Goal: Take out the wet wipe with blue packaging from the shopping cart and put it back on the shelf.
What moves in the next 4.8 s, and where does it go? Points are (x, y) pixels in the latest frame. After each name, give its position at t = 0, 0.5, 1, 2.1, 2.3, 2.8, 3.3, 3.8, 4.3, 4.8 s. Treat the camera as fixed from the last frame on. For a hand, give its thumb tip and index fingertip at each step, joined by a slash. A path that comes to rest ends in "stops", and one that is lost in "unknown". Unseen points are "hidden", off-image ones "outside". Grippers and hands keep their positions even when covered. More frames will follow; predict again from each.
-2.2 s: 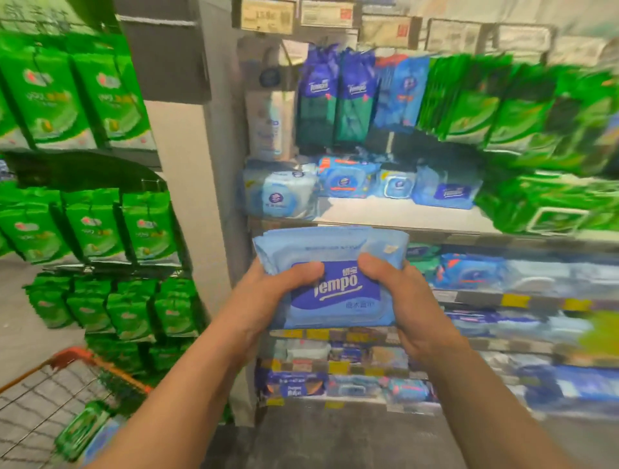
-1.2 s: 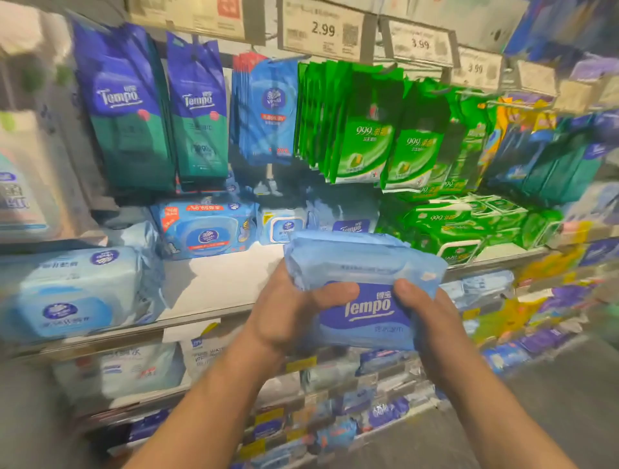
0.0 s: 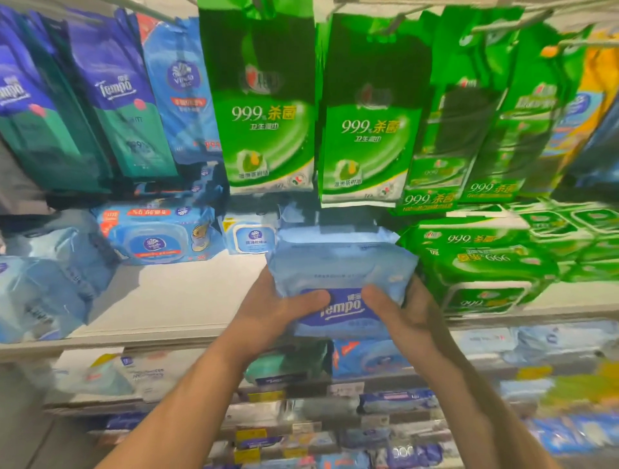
light blue Tempo wipe pack: (342, 293) (346, 300) (341, 296) (330, 281) (330, 281) (330, 281) (330, 281) (330, 281) (330, 281) hidden
blue Tempo wipe pack: (335, 237) (339, 241) (334, 237) (337, 235) (343, 234) (345, 232) (344, 229) (333, 217) (333, 217) hidden
left hand: (328, 301)/(316, 267) (328, 317)/(309, 295) (305, 333)/(299, 292) (290, 206)/(301, 218) (293, 204)/(311, 220) (296, 204)/(288, 200) (294, 207)/(293, 208) (278, 302)/(228, 254) outside unknown
right hand: (361, 290)/(374, 277) (362, 303)/(366, 285) (368, 272)/(369, 286) (347, 226)/(370, 222) (349, 223)/(380, 215) (357, 257)/(388, 253) (351, 258)/(370, 265) (314, 314)/(325, 308) (83, 447)/(128, 386) unknown

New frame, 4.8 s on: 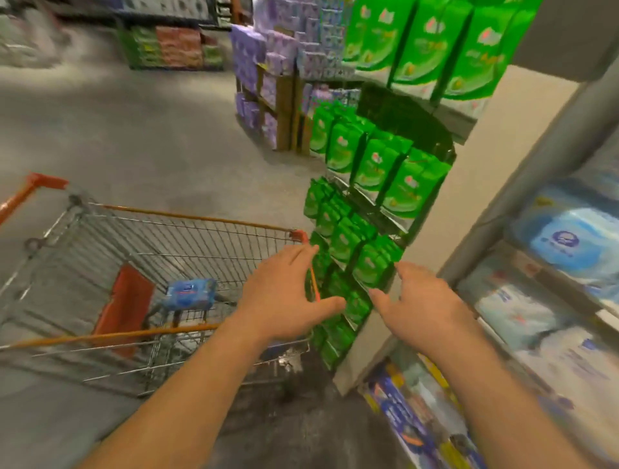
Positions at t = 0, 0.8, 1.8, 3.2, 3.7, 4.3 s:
small pale blue wipe packs: (276, 299) (276, 299) (274, 300) (250, 298) (236, 252) (327, 243)
left hand: (352, 298)/(322, 238) (223, 240)/(205, 225) (268, 283)/(259, 305) (244, 287)/(247, 295) (231, 236)/(233, 239) (317, 207)/(322, 224)
right hand: (375, 288)/(399, 269) (257, 232)/(272, 225) (274, 290)/(288, 295) (248, 280)/(256, 290) (233, 234)/(237, 247) (317, 210)/(319, 230)

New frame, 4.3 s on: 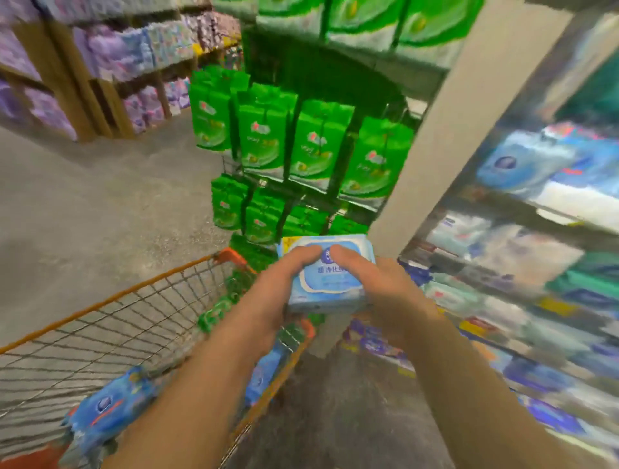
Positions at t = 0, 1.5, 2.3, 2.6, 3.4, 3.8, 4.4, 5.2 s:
small pale blue wipe packs: (327, 273) outside outside outside outside stops
left hand: (324, 249)/(334, 264) outside outside outside outside/(610, 189) (573, 259)/(524, 214) (296, 386)/(194, 367) (78, 417)/(51, 419)
right hand: (324, 252)/(322, 268) outside outside outside outside (565, 258)/(545, 229) (319, 354)/(315, 296) (133, 359)/(139, 328)

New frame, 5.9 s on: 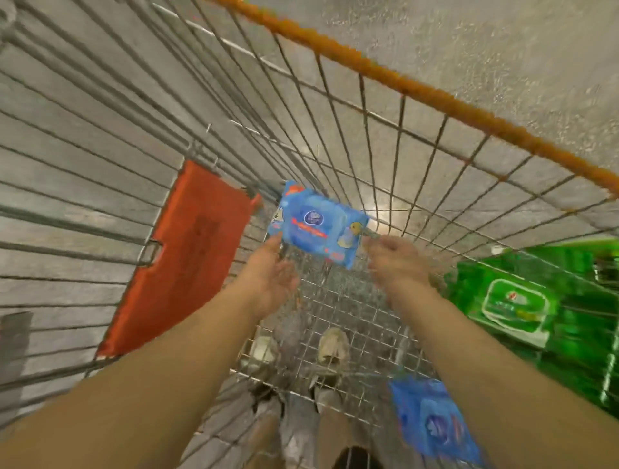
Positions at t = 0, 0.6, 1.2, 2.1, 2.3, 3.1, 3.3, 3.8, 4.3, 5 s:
blue cartoon-print Vinda wipe pack: (319, 224) (316, 223) (318, 267) hidden hidden hidden hidden hidden hidden hidden
left hand: (289, 235)/(296, 248) (301, 225)/(311, 230) (294, 266)/(321, 284) unknown
right hand: (359, 234)/(370, 242) (317, 226)/(343, 232) (303, 274)/(322, 267) unknown

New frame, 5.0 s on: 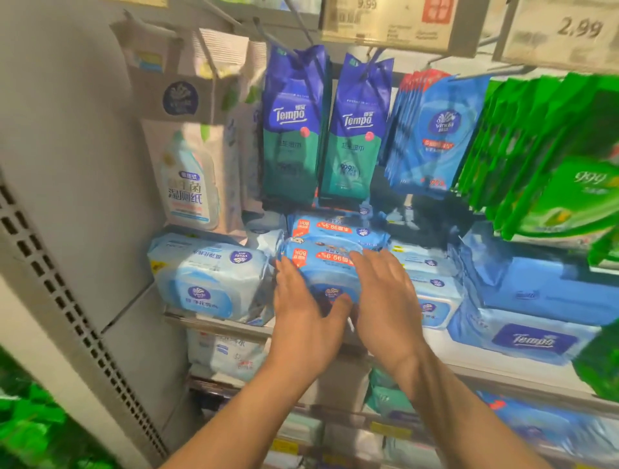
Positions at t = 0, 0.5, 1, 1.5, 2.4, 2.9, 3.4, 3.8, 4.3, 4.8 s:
left hand: (345, 293)/(285, 256) (341, 310)/(322, 273) (241, 456)/(154, 391) outside unknown
right hand: (344, 297)/(353, 251) (344, 299)/(367, 260) (258, 421)/(284, 346) outside outside outside outside outside outside outside

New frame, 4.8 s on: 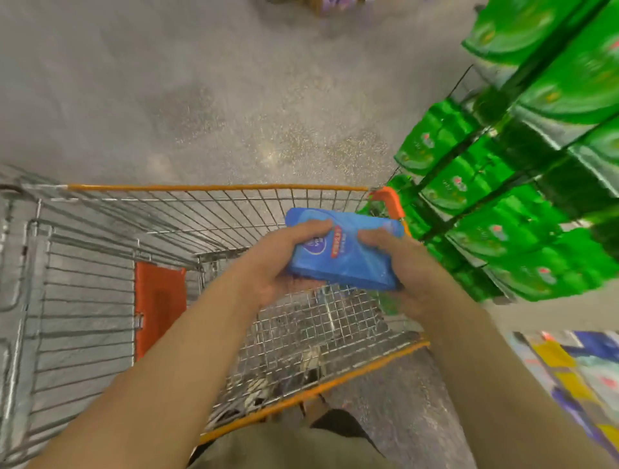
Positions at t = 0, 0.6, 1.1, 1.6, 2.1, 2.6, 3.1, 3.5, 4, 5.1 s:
bunch of flat blue Vinda packets: (344, 250) outside hidden hidden hidden hidden hidden hidden outside outside
left hand: (331, 228)/(333, 235) outside unknown
right hand: (352, 237)/(347, 230) outside unknown

